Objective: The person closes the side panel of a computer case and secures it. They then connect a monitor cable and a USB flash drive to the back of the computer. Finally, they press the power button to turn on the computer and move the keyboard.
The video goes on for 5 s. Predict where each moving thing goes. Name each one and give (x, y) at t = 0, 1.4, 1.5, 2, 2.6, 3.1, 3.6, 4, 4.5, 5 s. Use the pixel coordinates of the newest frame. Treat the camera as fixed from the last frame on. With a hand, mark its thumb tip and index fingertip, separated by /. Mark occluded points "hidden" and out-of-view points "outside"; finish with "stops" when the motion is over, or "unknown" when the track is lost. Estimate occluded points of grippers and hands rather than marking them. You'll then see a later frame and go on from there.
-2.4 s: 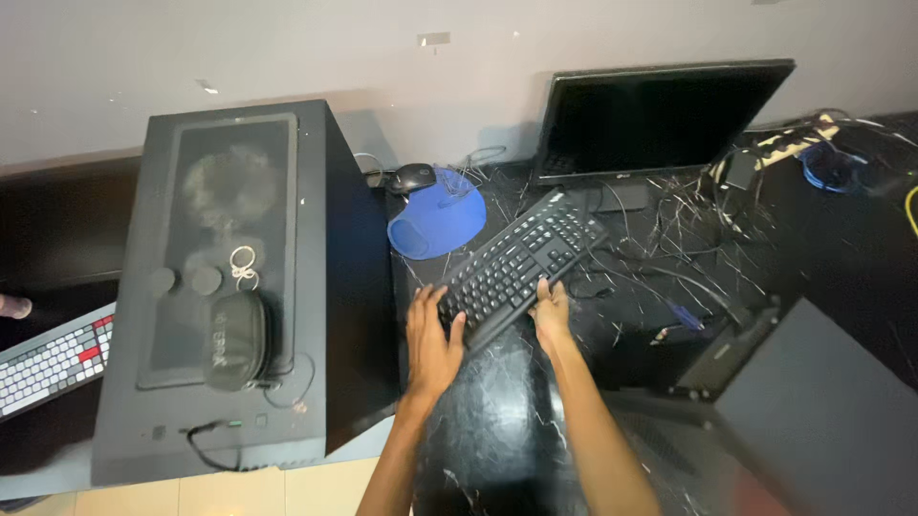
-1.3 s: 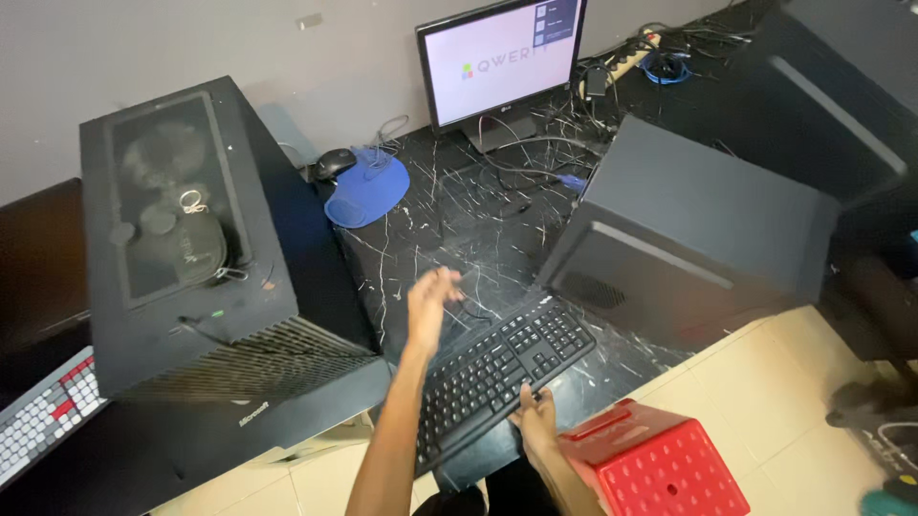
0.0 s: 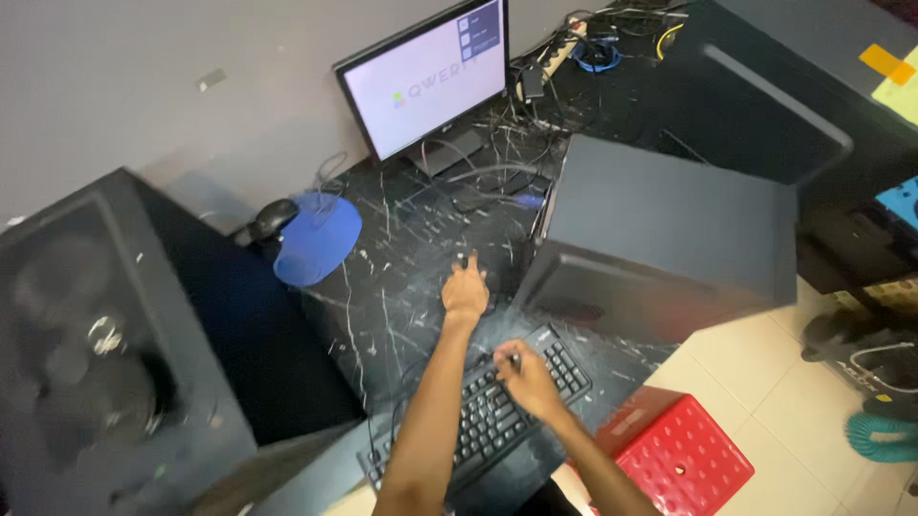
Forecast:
black zip pouch with key ring: (122, 394) (122, 394) (122, 394) (122, 394) (122, 394) (122, 394) (122, 394) (129, 375) (136, 369) (364, 289)
black keyboard cable: (480, 337) (421, 337) (427, 333) (426, 335) (424, 335) (416, 340) (415, 351) (415, 361) stops
left hand: (484, 278)/(472, 260) (515, 202)/(534, 187) (517, 197)/(536, 184) (517, 193)/(536, 176) (517, 185)/(536, 173) (536, 175)/(545, 171) (416, 294)/(413, 273) (178, 414)/(77, 365) (186, 398)/(102, 341) (412, 333)/(365, 247)
right hand: (500, 359)/(501, 359) (576, 145)/(560, 129) (576, 147)/(559, 131) (574, 143)/(556, 133) (576, 147)/(555, 135) (572, 153)/(555, 141) (367, 206)/(349, 197) (164, 370)/(162, 344) (178, 364)/(136, 332) (398, 290)/(381, 250)

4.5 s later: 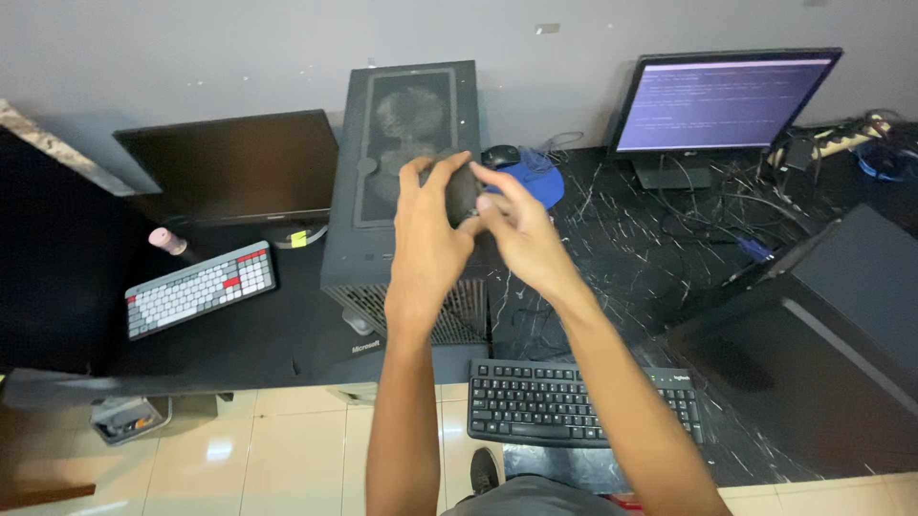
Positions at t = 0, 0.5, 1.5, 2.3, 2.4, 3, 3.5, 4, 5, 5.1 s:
black zip pouch with key ring: (460, 193) (645, 223) (628, 231) (631, 223) (632, 224) (641, 232) (652, 234) (650, 242) stops
left hand: (479, 229)/(466, 162) (663, 278)/(679, 191) (655, 273)/(618, 224) (661, 264)/(620, 220) (656, 271)/(618, 225) (655, 287)/(617, 236) (661, 278)/(632, 237) (664, 274)/(635, 242) stops
right hand: (488, 205)/(476, 170) (664, 242)/(667, 206) (653, 257)/(651, 279) (675, 263)/(638, 239) (676, 266)/(638, 235) (654, 263)/(654, 239) (656, 277)/(660, 254) (664, 279)/(661, 263) (665, 276)/(661, 260) (668, 270)/(663, 259)

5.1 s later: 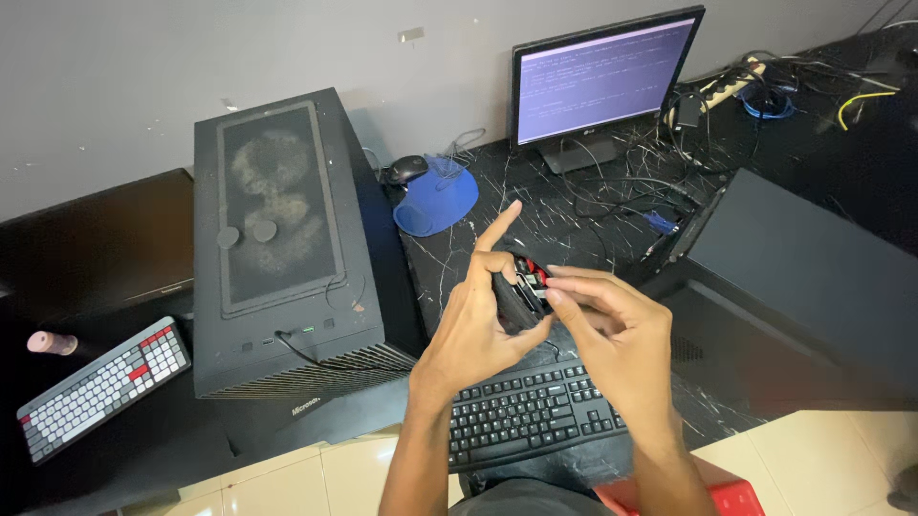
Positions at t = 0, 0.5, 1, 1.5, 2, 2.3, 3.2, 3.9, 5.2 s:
black zip pouch with key ring: (522, 291) (528, 291) (534, 296) (542, 296) (537, 292) (538, 291) (549, 297) (544, 336) (553, 348)
left hand: (549, 316)/(511, 288) (558, 322)/(516, 292) (563, 328)/(533, 294) (573, 328)/(535, 297) (570, 330)/(523, 287) (564, 322)/(524, 292) (559, 325)/(539, 310) (554, 398)/(538, 315) (564, 400)/(588, 323)
right hand: (554, 303)/(548, 289) (551, 300)/(552, 287) (554, 292)/(555, 273) (563, 287)/(565, 273) (578, 294)/(570, 290) (573, 307)/(566, 294) (556, 318)/(551, 306) (560, 322)/(540, 317) (559, 334)/(573, 356)

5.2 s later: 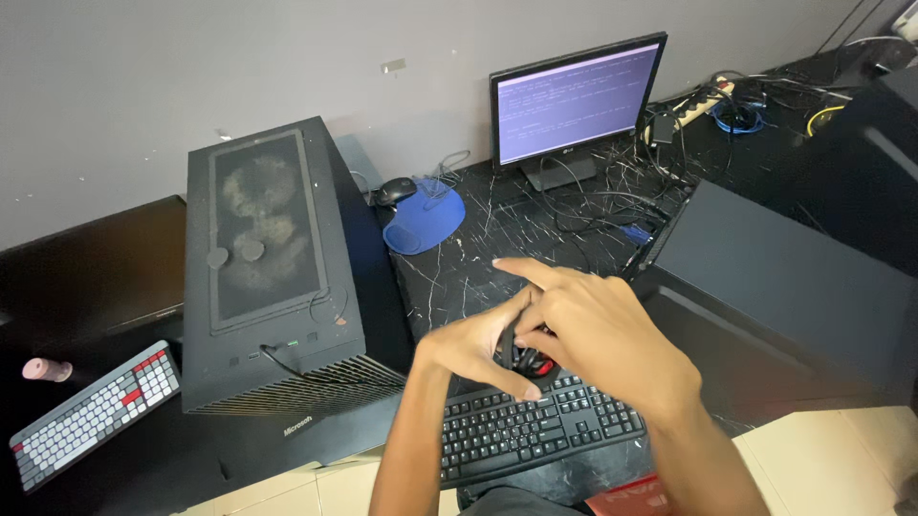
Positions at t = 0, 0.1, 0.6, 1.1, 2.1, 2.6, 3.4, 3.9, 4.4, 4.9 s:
black zip pouch with key ring: (524, 353) (523, 352) (519, 346) (497, 323) (242, 303) (264, 303) (264, 303) hidden hidden hidden
silver USB flash drive: hidden hidden (515, 321) (522, 270) (407, 279) (382, 320) (585, 276) (604, 223) (635, 224) (645, 225)
left hand: (534, 402)/(557, 328) (530, 399)/(553, 322) (516, 407)/(560, 294) (534, 393)/(496, 309) (262, 311)/(235, 283) (241, 354)/(256, 308) (581, 282)/(584, 265) (593, 228)/(595, 224) (621, 229)/(629, 221) (629, 231)/(641, 225)
right hand: (526, 338)/(539, 359) (532, 335)/(549, 367) (522, 323)/(518, 329) (546, 261)/(534, 274) (424, 278)/(418, 275) (392, 310)/(392, 311) (596, 284)/(600, 254) (679, 184)/(675, 167) (678, 183)/(679, 179) (674, 187)/(679, 179)

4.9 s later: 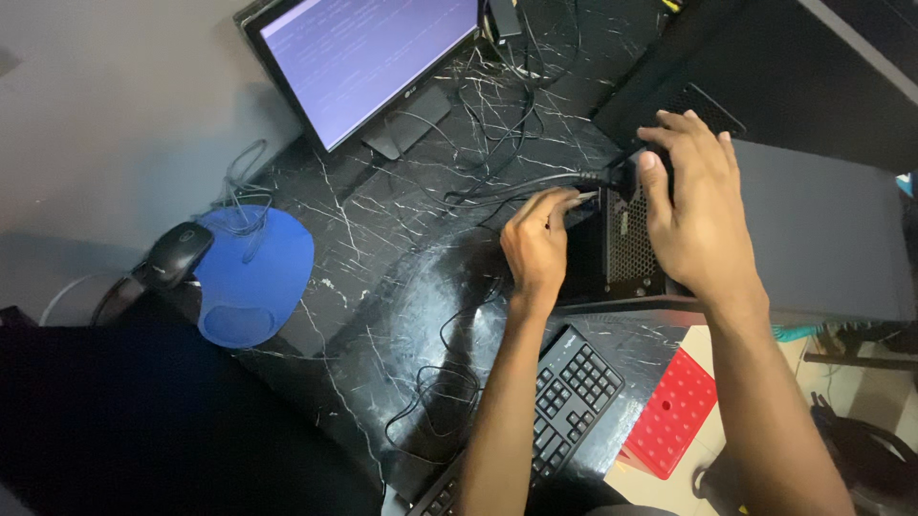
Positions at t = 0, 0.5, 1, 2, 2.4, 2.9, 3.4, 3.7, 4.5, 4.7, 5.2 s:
black keyboard: (538, 427) (538, 427) (538, 427) (538, 427) (538, 427) (538, 427) (538, 427) (538, 427) (509, 450) (505, 441) (531, 483)
left hand: (563, 210)/(578, 201) (576, 200)/(572, 191) (585, 199)/(573, 189) (585, 192)/(581, 196) (586, 194)/(581, 201) (588, 197)/(585, 205) (589, 192)/(581, 197) (591, 201)/(577, 199) (465, 483)/(417, 505) (458, 497)/outside outside
right hand: (651, 166)/(641, 142) (649, 169)/(643, 144) (648, 169)/(647, 145) (636, 171)/(647, 151) (634, 172)/(647, 153) (634, 174)/(645, 154) (633, 173)/(643, 159) (628, 174)/(639, 161) (592, 402)/(607, 380) (586, 398)/(611, 378) (632, 433)/(646, 384)

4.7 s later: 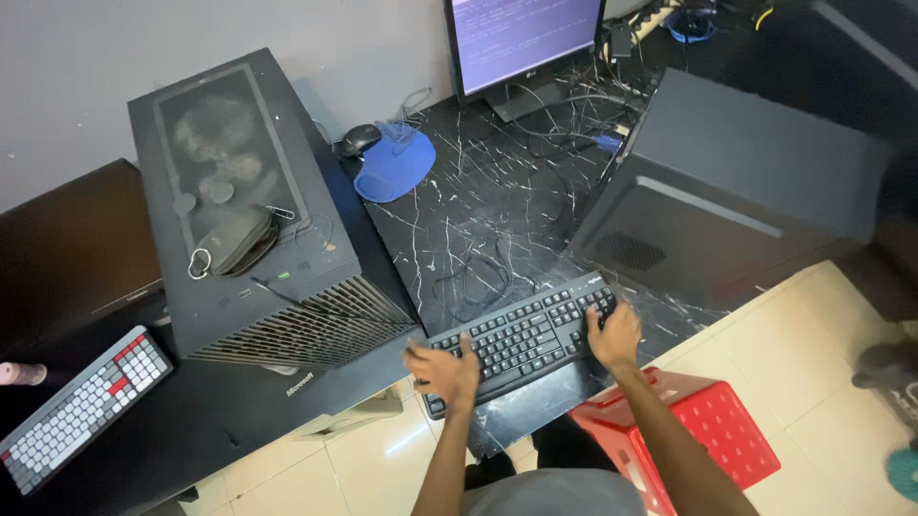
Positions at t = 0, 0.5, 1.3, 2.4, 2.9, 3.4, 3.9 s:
black keyboard: (516, 343) (526, 374) (694, 161) (690, 179) (635, 186) (572, 190) (566, 193)
plain dark grey computer case: (724, 193) (724, 193) (724, 193) (724, 193) (662, 245) (577, 253) (578, 250)
left hand: (464, 336)/(411, 344) (440, 383)/(408, 414) (569, 200)/(505, 197) (554, 201)/(586, 194) (531, 144)/(541, 160) (432, 220)/(451, 167) (391, 291)/(423, 246)
right hand: (588, 307)/(617, 305) (610, 322)/(641, 306) (911, 55)/(904, 46) outside/(846, 118) (837, 144)/(768, 149) (718, 201)/(647, 219) (770, 149)/(688, 136)

